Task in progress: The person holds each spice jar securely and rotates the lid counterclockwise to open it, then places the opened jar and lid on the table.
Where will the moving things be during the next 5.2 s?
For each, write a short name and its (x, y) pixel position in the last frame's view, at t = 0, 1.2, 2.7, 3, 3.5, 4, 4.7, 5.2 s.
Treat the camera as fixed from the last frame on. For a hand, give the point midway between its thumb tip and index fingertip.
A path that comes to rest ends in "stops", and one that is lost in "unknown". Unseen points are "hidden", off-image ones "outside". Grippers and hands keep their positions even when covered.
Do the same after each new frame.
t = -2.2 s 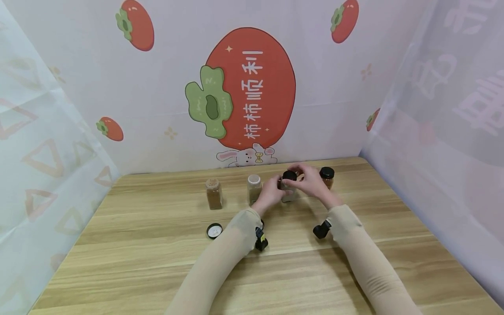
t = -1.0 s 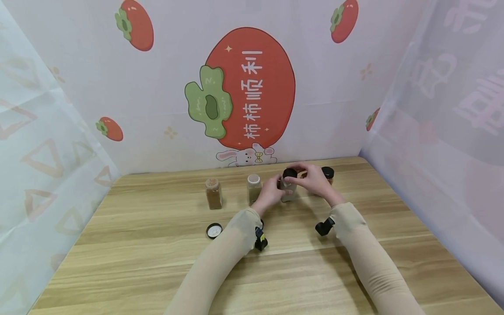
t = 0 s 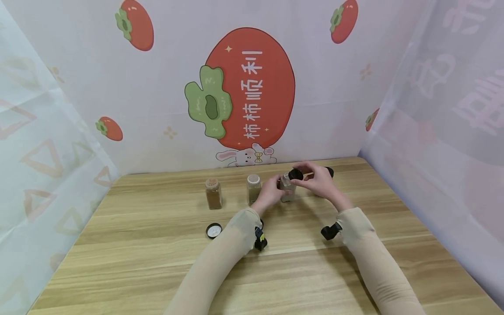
black jar lid with white lining: (296, 175) (305, 187) (302, 198) (301, 201) (300, 206) (298, 210) stops
right hand: (294, 175) (302, 188) (300, 200) (300, 202) (298, 206) (297, 210) (295, 216) (294, 214)

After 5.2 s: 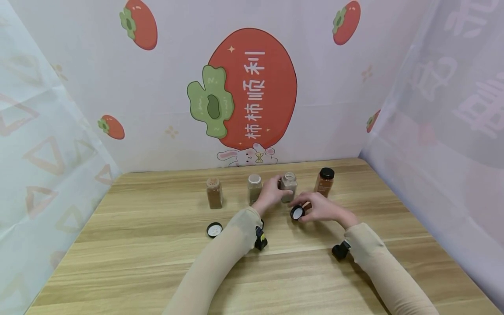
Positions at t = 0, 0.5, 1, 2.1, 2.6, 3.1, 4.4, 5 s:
right hand: (295, 214) (295, 216) (292, 219) (292, 223) (291, 223) (293, 222) (313, 206) (326, 195)

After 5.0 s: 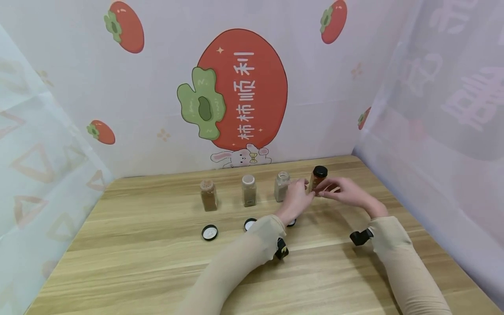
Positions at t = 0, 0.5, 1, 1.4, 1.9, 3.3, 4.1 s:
left hand: (313, 188) (316, 181) (316, 177) (318, 178) (318, 181) stops
right hand: (320, 193) (329, 178) (330, 170) (324, 168) (318, 171) stops

